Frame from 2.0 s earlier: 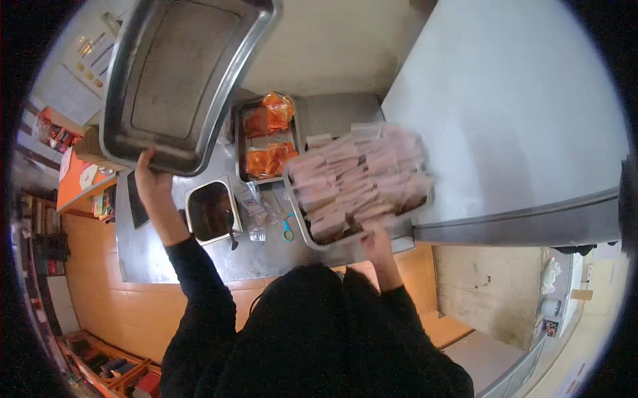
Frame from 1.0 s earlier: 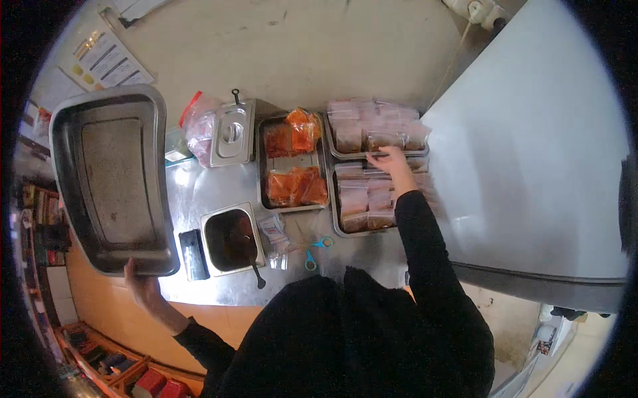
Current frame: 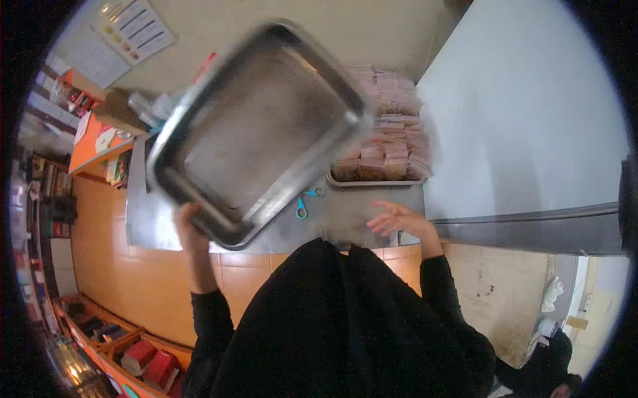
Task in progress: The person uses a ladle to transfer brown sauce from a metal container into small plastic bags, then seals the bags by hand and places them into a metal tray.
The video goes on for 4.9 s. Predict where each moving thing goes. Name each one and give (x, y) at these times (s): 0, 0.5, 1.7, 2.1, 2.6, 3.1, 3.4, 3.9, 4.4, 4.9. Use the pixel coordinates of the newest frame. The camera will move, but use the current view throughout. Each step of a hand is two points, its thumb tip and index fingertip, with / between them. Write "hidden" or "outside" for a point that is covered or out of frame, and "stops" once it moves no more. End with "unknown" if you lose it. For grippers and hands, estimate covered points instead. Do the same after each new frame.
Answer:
empty metal tray: (259, 134) (367, 227) (371, 223) (372, 223) (372, 223) (372, 223) (372, 223) hidden hidden hidden
metal tray of orange sauce packets: (292, 116) (292, 116) (292, 116) (292, 116) (290, 107) (311, 163) (360, 224) (378, 222) stops
left hand: (192, 206)/(195, 200) (315, 226)/(313, 222) (317, 226)/(316, 218) (308, 161)/(304, 155) (294, 123)/(298, 123) (299, 205)/(302, 202) (311, 239)/(310, 239) (330, 229)/(323, 215) (306, 226)/(306, 215) (272, 206)/(270, 202)
right hand: (386, 215)/(374, 206) (420, 232)/(422, 226) (510, 227)/(520, 221) (511, 226)/(523, 231) (510, 230)/(518, 234) (509, 227)/(524, 227) (510, 228)/(521, 228) (514, 229)/(519, 234) (467, 252)/(466, 256) (408, 268)/(416, 256)

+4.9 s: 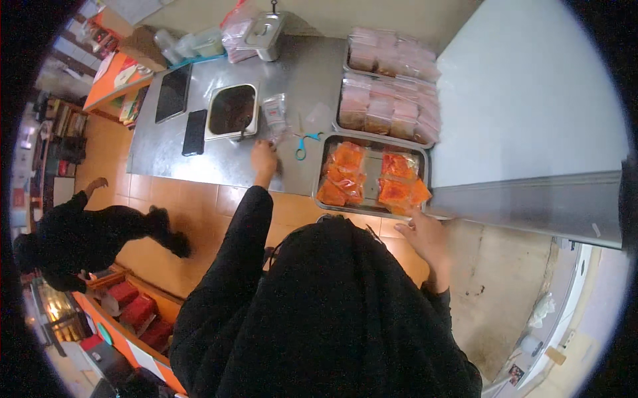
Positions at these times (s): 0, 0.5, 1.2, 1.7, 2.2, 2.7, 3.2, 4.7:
small clear zip bag: (273, 140) (320, 155) (325, 182) (296, 162) (296, 168) (295, 162) (298, 164) (250, 162)
left hand: (273, 149)/(271, 145) (303, 156)/(306, 157) (319, 173)/(305, 155) (292, 157)/(296, 158) (297, 165)/(294, 163) (282, 166)/(293, 154) (295, 168)/(289, 166) (259, 165)/(255, 159)
right hand: (399, 224)/(409, 215) (342, 183)/(337, 174) (329, 183)/(334, 184) (314, 164)/(318, 171) (311, 170)/(318, 168) (320, 166)/(316, 168) (324, 160)/(325, 158) (274, 168)/(278, 163)

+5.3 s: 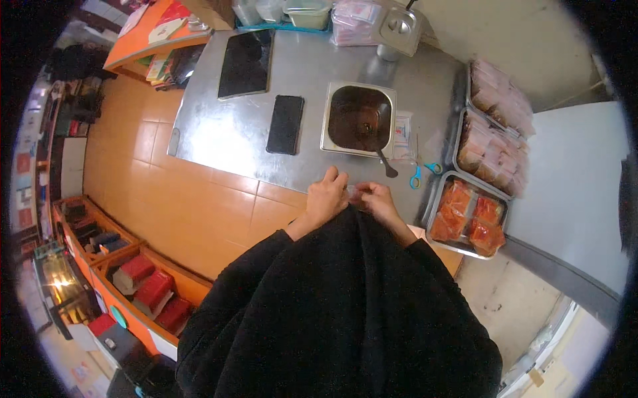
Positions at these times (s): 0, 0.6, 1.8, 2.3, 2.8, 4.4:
small clear zip bag: (353, 193) (349, 185) (355, 180) (335, 179) (315, 130) (318, 136)
black ladle: (381, 155) (381, 155) (381, 155) (381, 155) (387, 131) (380, 155)
left hand: (345, 188)/(342, 181) (340, 180)/(340, 182) (345, 183)/(344, 166) (336, 189)/(330, 164) (327, 142)/(320, 127) (332, 144)/(324, 133)
right hand: (355, 187)/(355, 188) (357, 182)/(357, 192) (358, 178)/(367, 177) (355, 176)/(353, 172) (405, 139)/(403, 133) (399, 155)/(396, 150)

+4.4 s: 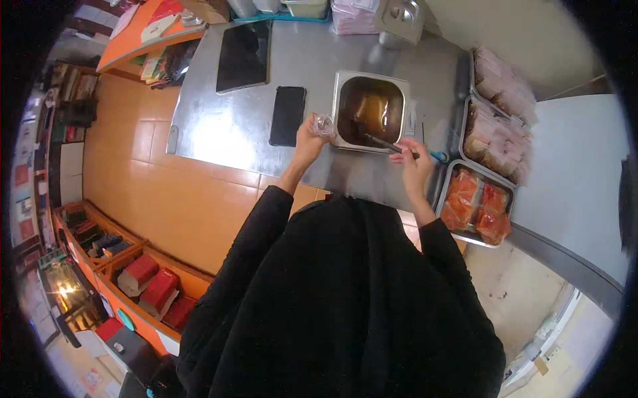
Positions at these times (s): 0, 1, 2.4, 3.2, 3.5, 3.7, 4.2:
small clear zip bag: (322, 126) (313, 108) (359, 93) (361, 92) (355, 92) (350, 93) (347, 108)
black ladle: (387, 144) (401, 135) (410, 116) (408, 119) (406, 112) stops
left hand: (337, 134)/(328, 123) (333, 116)/(309, 99) (369, 102)/(353, 80) (373, 100)/(357, 79) (368, 100)/(352, 79) (362, 101)/(347, 85) (359, 115)/(340, 104)
right hand: (406, 143)/(403, 138) (431, 147)/(431, 142) (463, 157)/(459, 153) (457, 177)/(454, 174) (459, 161)/(456, 155) (462, 144)/(462, 137) (433, 118)/(448, 111)

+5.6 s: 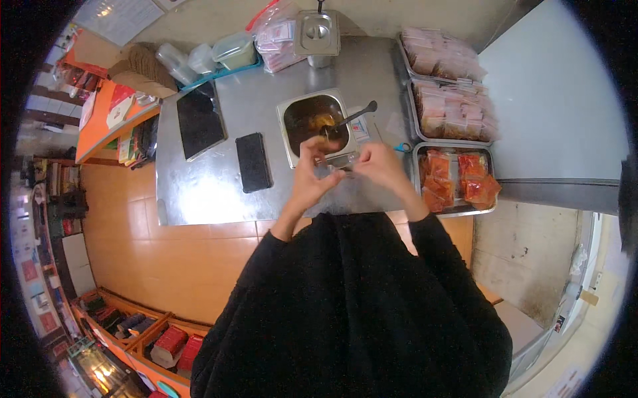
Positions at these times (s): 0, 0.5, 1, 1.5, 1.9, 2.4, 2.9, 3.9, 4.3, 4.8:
small clear zip bag: (340, 162) (347, 161) (351, 165) (356, 175) (361, 192) (389, 179) (417, 187) (433, 186) (439, 177) (433, 166)
left hand: (337, 168)/(325, 141) (353, 163)/(335, 140) (355, 167)/(339, 142) (358, 183)/(357, 151) (362, 195)/(362, 157) (394, 177)/(391, 148) (418, 186)/(423, 153) (428, 181)/(437, 158) (429, 187)/(437, 159) (429, 174)/(431, 142)
right hand: (361, 161)/(367, 158) (357, 165)/(360, 154) (363, 155)/(361, 155) (375, 172)/(372, 164) (401, 166)/(396, 154) (408, 171)/(411, 167) (464, 160)/(468, 154) (449, 189)/(451, 184) (472, 157)/(473, 151) (443, 165)/(445, 160)

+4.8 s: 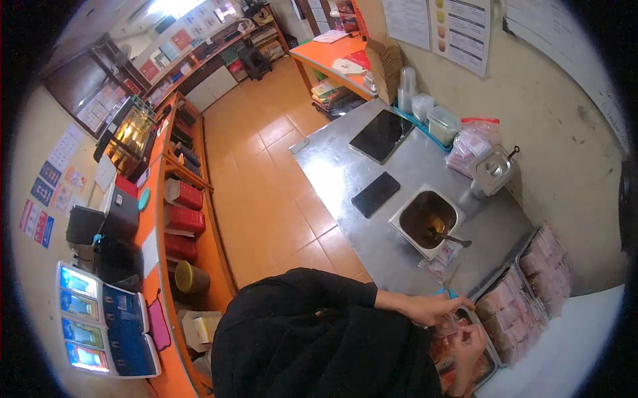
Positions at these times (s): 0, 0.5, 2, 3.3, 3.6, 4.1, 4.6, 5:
small clear zip bag: (454, 320) (455, 312) (481, 314) (550, 304) (542, 297) (537, 294) hidden hidden
left hand: (445, 321)/(471, 303) (452, 314)/(469, 291) (484, 308)/(481, 304) (545, 289)/(554, 289) (546, 286)/(556, 284) (549, 281)/(554, 277) (577, 250)/(583, 246) (459, 189)/(467, 174)
right hand: (459, 329)/(464, 328) (458, 314)/(461, 315) (484, 315)/(487, 315) (554, 305)/(553, 305) (547, 297)/(546, 297) (544, 291)/(544, 293) (547, 281)/(549, 281) (465, 276)/(469, 274)

